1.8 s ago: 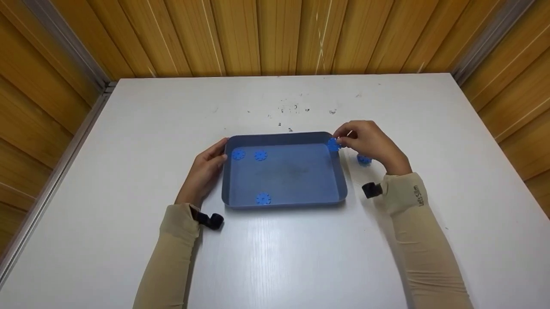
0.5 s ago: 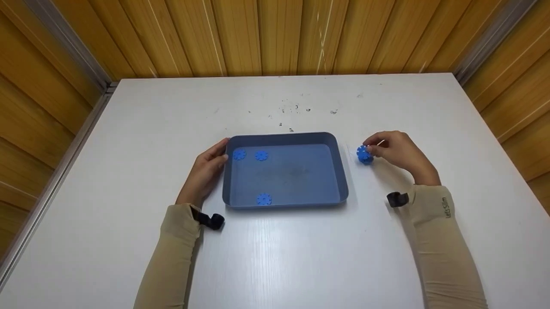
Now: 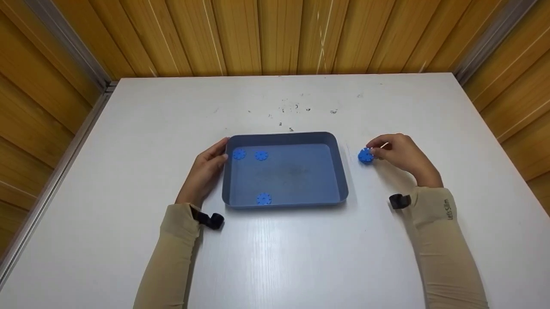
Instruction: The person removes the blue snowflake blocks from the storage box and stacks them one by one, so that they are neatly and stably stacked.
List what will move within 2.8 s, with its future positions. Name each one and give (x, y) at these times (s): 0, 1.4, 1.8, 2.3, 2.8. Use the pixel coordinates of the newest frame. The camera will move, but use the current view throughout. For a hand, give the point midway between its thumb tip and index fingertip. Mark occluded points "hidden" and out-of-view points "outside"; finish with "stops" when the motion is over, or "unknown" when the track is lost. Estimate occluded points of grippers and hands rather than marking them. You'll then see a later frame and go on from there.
right hand: (375, 153) (375, 154) (374, 152) (369, 144) (351, 135)

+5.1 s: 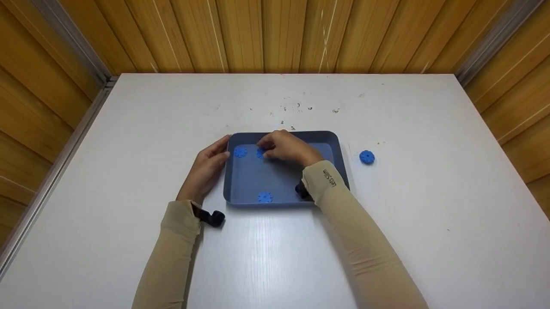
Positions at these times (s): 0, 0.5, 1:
blue snowflake block: (261, 153) (262, 160) (267, 163)
right hand: (265, 154) (265, 163) (271, 164)

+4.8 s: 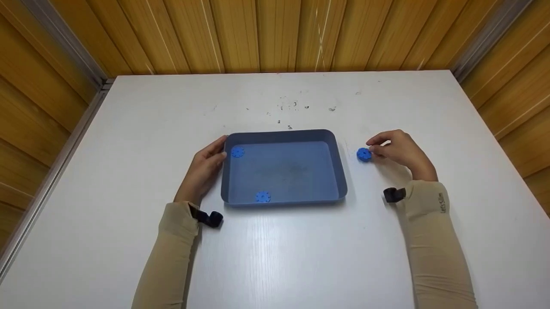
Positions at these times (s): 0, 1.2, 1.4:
right hand: (375, 150) (353, 139) (343, 140)

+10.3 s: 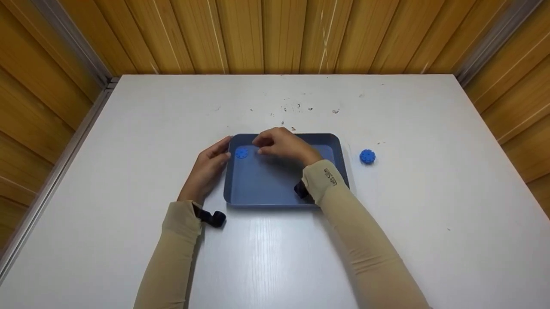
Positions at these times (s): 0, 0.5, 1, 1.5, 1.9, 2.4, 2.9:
blue snowflake block: (242, 153) (242, 153) (243, 156) (245, 160) (250, 166) (259, 170) (270, 171)
right hand: (260, 151) (251, 155) (250, 158) (249, 164) (255, 169) (264, 172) (274, 169)

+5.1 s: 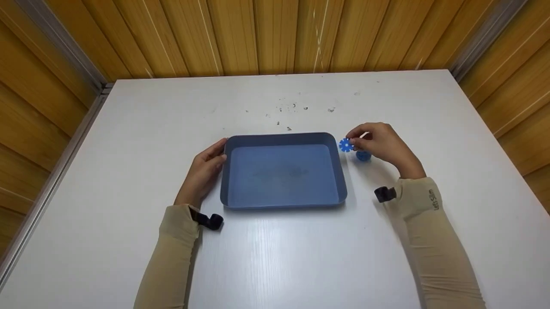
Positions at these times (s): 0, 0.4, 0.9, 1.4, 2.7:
blue snowflake block: (345, 145) (357, 147) (365, 149) (365, 150) (364, 153)
right hand: (354, 144) (366, 147) (372, 149) stops

